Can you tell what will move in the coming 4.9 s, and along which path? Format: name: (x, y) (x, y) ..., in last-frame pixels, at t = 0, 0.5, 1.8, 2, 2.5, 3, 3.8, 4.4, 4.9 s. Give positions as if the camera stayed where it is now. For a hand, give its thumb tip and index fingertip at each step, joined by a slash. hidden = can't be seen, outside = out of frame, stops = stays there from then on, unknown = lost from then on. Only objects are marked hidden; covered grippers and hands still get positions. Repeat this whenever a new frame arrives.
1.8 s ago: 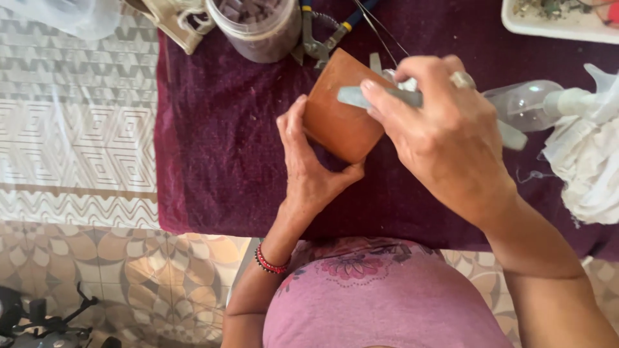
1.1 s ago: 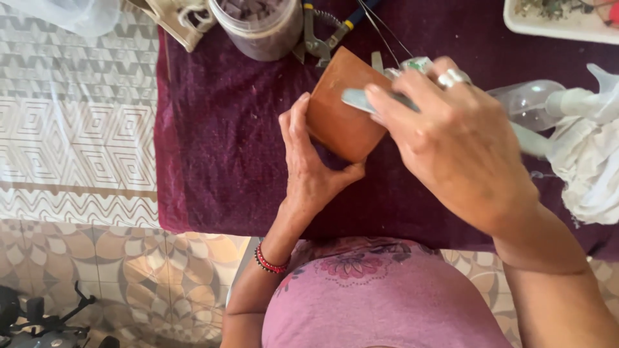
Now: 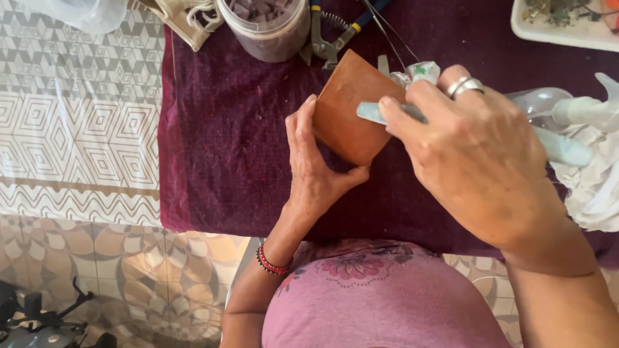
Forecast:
terracotta clay pot: (358, 107) (356, 107) (359, 104) (358, 104) (357, 105) (362, 106) (346, 113) stops
wide grey nail file: (474, 124) (455, 107) (419, 140) (420, 150) (429, 174) (462, 159) (441, 75) (440, 85) (443, 82)
left hand: (363, 156)/(309, 102) (364, 154)/(309, 101) (374, 155)/(305, 99) (372, 155)/(296, 99) (372, 153)/(274, 103) (356, 163)/(305, 93) (337, 167)/(308, 92) (334, 170)/(305, 94) (332, 172)/(300, 105)
right hand: (400, 109)/(398, 101) (390, 95)/(394, 100) (372, 118)/(359, 97) (371, 128)/(354, 105) (370, 145)/(361, 129) (412, 140)/(396, 127) (380, 100)/(364, 106) (395, 107)/(372, 114) (395, 110)/(380, 112)

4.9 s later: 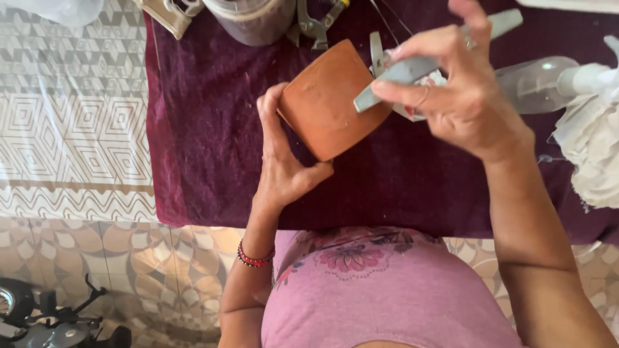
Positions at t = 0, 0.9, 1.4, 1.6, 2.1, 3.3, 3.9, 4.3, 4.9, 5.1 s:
terracotta clay pot: (334, 101) (330, 103) (327, 102) (328, 105) (324, 104) (328, 104) (326, 108) (323, 109) (319, 118) (311, 118)
wide grey nail file: (435, 57) (434, 61) (411, 82) (416, 88) (419, 69) (406, 92) (392, 71) (392, 74) (387, 81) (408, 124)
left hand: (324, 159)/(286, 90) (324, 165)/(281, 97) (324, 165)/(279, 100) (324, 166)/(280, 101) (324, 165)/(279, 103) (323, 164)/(281, 97) (319, 165)/(281, 96) (316, 166)/(277, 97) (349, 150)/(245, 92) (344, 148)/(241, 93)
right hand: (386, 90)/(370, 93) (385, 102)/(369, 102) (379, 107)/(354, 122) (378, 110)/(358, 122) (372, 105)/(352, 117) (356, 112)/(333, 125) (356, 76)/(320, 74) (346, 80)/(328, 69) (352, 87)/(330, 80) (378, 119)/(345, 119)

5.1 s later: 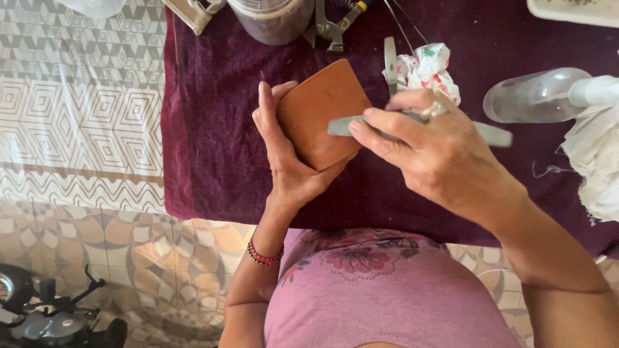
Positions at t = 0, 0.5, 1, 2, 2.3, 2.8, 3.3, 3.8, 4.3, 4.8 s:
terracotta clay pot: (326, 114) (329, 113) (332, 113) (331, 112) (332, 111) (333, 110) (335, 109) (338, 107) stops
wide grey nail file: (421, 125) (422, 112) (411, 86) (415, 102) (426, 100) (407, 129) (445, 83) (421, 87) (441, 77) (432, 79)
left hand: (356, 146)/(260, 86) (354, 148)/(254, 88) (352, 149)/(252, 89) (354, 145)/(252, 87) (359, 143)/(256, 84) (351, 139)/(260, 80) (365, 139)/(264, 78) (366, 138)/(270, 75) stops
right hand: (390, 119)/(358, 116) (400, 111)/(360, 102) (392, 88)/(349, 84) (374, 108)/(351, 105) (388, 113)/(356, 113) (368, 140)/(341, 137) (386, 112)/(362, 116) (363, 118)/(348, 125) (373, 117)/(357, 126) (374, 114)/(356, 121)

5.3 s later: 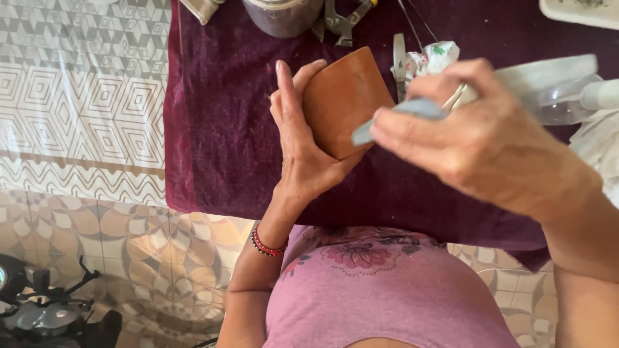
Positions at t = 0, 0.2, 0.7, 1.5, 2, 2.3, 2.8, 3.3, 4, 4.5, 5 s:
terracotta clay pot: (347, 102) (348, 103) (347, 101) (349, 103) (346, 101) (338, 99) (317, 109) (354, 98) (345, 101) (349, 101) (351, 102)
wide grey nail file: (471, 92) (466, 76) (450, 91) (463, 93) (435, 103) (420, 70) (420, 90) (425, 74) (436, 165) (442, 147) (429, 199)
left hand: (373, 134)/(277, 65) (375, 133)/(280, 67) (372, 131)/(281, 65) (375, 132)/(281, 64) (372, 134)/(275, 69) (365, 133)/(258, 81) (285, 130)/(276, 114) (352, 147)/(347, 137) (367, 150)/(352, 147) (376, 149)/(364, 150) (378, 146)/(370, 136)
right hand: (398, 124)/(373, 125) (386, 113)/(364, 116) (391, 117)/(367, 119) (396, 117)/(373, 118) (379, 132)/(363, 130) (424, 71)/(418, 52) (418, 90)/(411, 73) (431, 88)/(430, 67) (403, 129)/(397, 112) (425, 121)/(405, 99) (389, 148)/(378, 131)

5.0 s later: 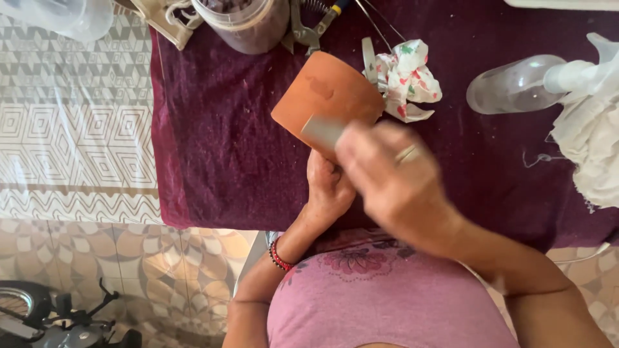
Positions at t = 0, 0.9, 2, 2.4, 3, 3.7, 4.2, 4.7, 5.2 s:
terracotta clay pot: (328, 104) (324, 97) (333, 103) (333, 103) (332, 101) (336, 96) (334, 87) (328, 85) (333, 83)
wide grey nail file: (406, 193) (413, 148) (408, 188) (416, 144) (419, 150) (442, 88) (390, 85) (393, 80) (397, 78)
left hand: (359, 145)/(350, 136) (354, 144)/(342, 139) (365, 145)/(359, 129) (365, 150)/(355, 150) (360, 149)/(348, 152) (322, 85)/(325, 93) (322, 67)/(296, 14) (375, 203)/(376, 158) (327, 131)/(273, 49)
right hand: (363, 147)/(350, 130) (389, 128)/(367, 109) (355, 142)/(344, 131) (382, 116)/(373, 101) (389, 118)/(375, 104) (425, 84)/(434, 62) (389, 83)/(378, 64) (393, 80)/(381, 59) (396, 79)/(385, 56)

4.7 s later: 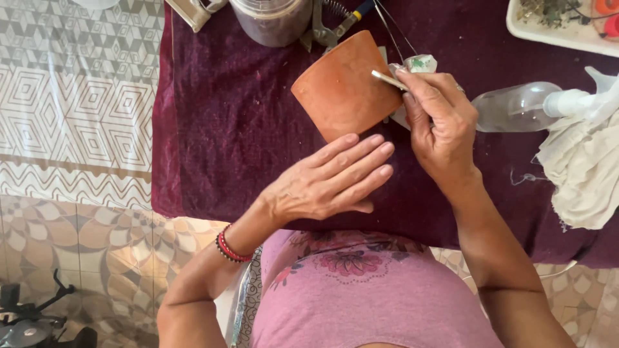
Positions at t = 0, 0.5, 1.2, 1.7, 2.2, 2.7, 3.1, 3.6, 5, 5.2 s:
terracotta clay pot: (347, 88) (351, 87) (349, 88) (354, 82) (351, 86) (357, 78) (354, 83) (355, 83) (399, 117) (392, 113)
wide grey nail file: (410, 90) (412, 89) (409, 88) (393, 97) (411, 69) (402, 67) (403, 59) (406, 65) (443, 70) (443, 70)
left hand: (378, 207)/(387, 163) (343, 131)/(299, 46) (349, 143)/(296, 74) (346, 126)/(301, 74) (362, 139)/(298, 74) (364, 132)/(305, 68) (364, 142)/(303, 70) (359, 136)/(303, 71) (374, 151)/(374, 72) (372, 156)/(363, 78)
right hand: (410, 90)/(401, 69) (411, 89)/(405, 67) (391, 124)/(367, 110) (331, 174)/(340, 132) (356, 156)/(372, 88) (337, 166)/(349, 106) (360, 150)/(376, 76) (339, 172)/(360, 97) (420, 163)/(432, 162) (417, 160)/(431, 162)

